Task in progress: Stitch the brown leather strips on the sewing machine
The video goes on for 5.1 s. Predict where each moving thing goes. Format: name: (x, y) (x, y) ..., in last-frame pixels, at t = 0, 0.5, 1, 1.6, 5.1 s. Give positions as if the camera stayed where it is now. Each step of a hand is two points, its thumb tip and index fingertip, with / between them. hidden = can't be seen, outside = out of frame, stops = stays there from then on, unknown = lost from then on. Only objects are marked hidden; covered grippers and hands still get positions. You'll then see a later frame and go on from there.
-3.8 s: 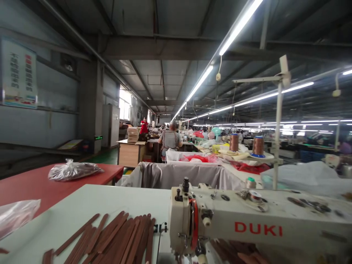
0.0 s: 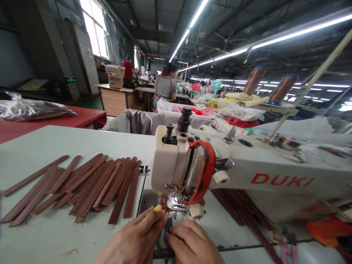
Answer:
brown leather strip: (163, 209) (147, 197) (134, 187) stops
brown leather strip: hidden hidden (160, 234) (164, 228) (143, 175)
left hand: (150, 238)/(178, 219) (166, 180)/(165, 177) (154, 242)/(153, 202) (155, 242)/(173, 226) (151, 231)/(169, 218)
right hand: (178, 243)/(165, 240) (205, 194)/(201, 191) outside (169, 261)/outside unknown

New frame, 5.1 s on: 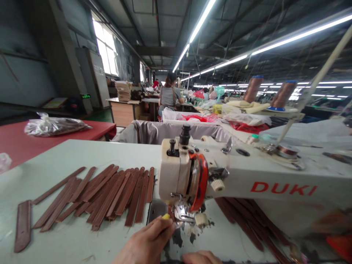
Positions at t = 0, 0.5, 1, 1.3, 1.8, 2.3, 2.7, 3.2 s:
brown leather strip: (171, 214) (158, 199) (149, 188) stops
brown leather strip: hidden hidden (164, 236) (170, 245) (174, 237) (169, 214) (169, 214) hidden
brown leather strip: hidden hidden hidden hidden hidden hidden (237, 215) (174, 259)
left hand: (159, 242)/(176, 228) (167, 200)/(173, 193) (152, 235)/(161, 223) (151, 260)/(176, 240) (156, 250)/(180, 230) (156, 249)/(177, 226) (155, 252)/(178, 229) (157, 202)/(164, 209)

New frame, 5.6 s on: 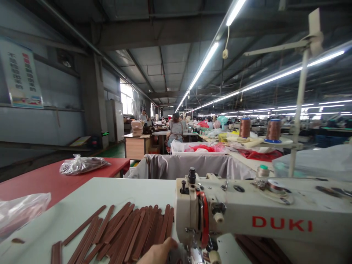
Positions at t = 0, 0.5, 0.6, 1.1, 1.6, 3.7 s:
left hand: outside/(178, 253) outside outside outside outside outside

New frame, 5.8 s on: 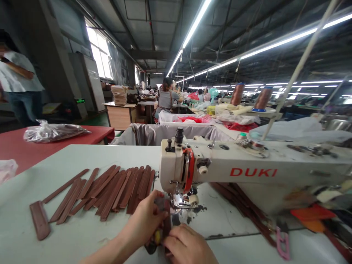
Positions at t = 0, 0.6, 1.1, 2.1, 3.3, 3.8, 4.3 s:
brown leather strip: (167, 224) (171, 218) (170, 210) hidden hidden hidden hidden
brown leather strip: hidden hidden hidden hidden (233, 232) (230, 229) (193, 239)
left hand: (163, 214)/(166, 204) (162, 226)/(178, 213) (161, 227)/(179, 212) (156, 198)/(164, 201) unknown
right hand: (165, 244)/(160, 249) (174, 239)/(168, 238) (175, 234)/(167, 228) (191, 241)/(176, 225) unknown

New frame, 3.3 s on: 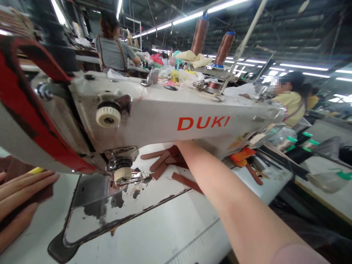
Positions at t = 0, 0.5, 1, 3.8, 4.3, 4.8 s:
brown leather strip: (188, 183) (186, 181) (153, 201) hidden hidden hidden
brown leather strip: hidden hidden hidden (70, 228) (99, 216) (100, 215)

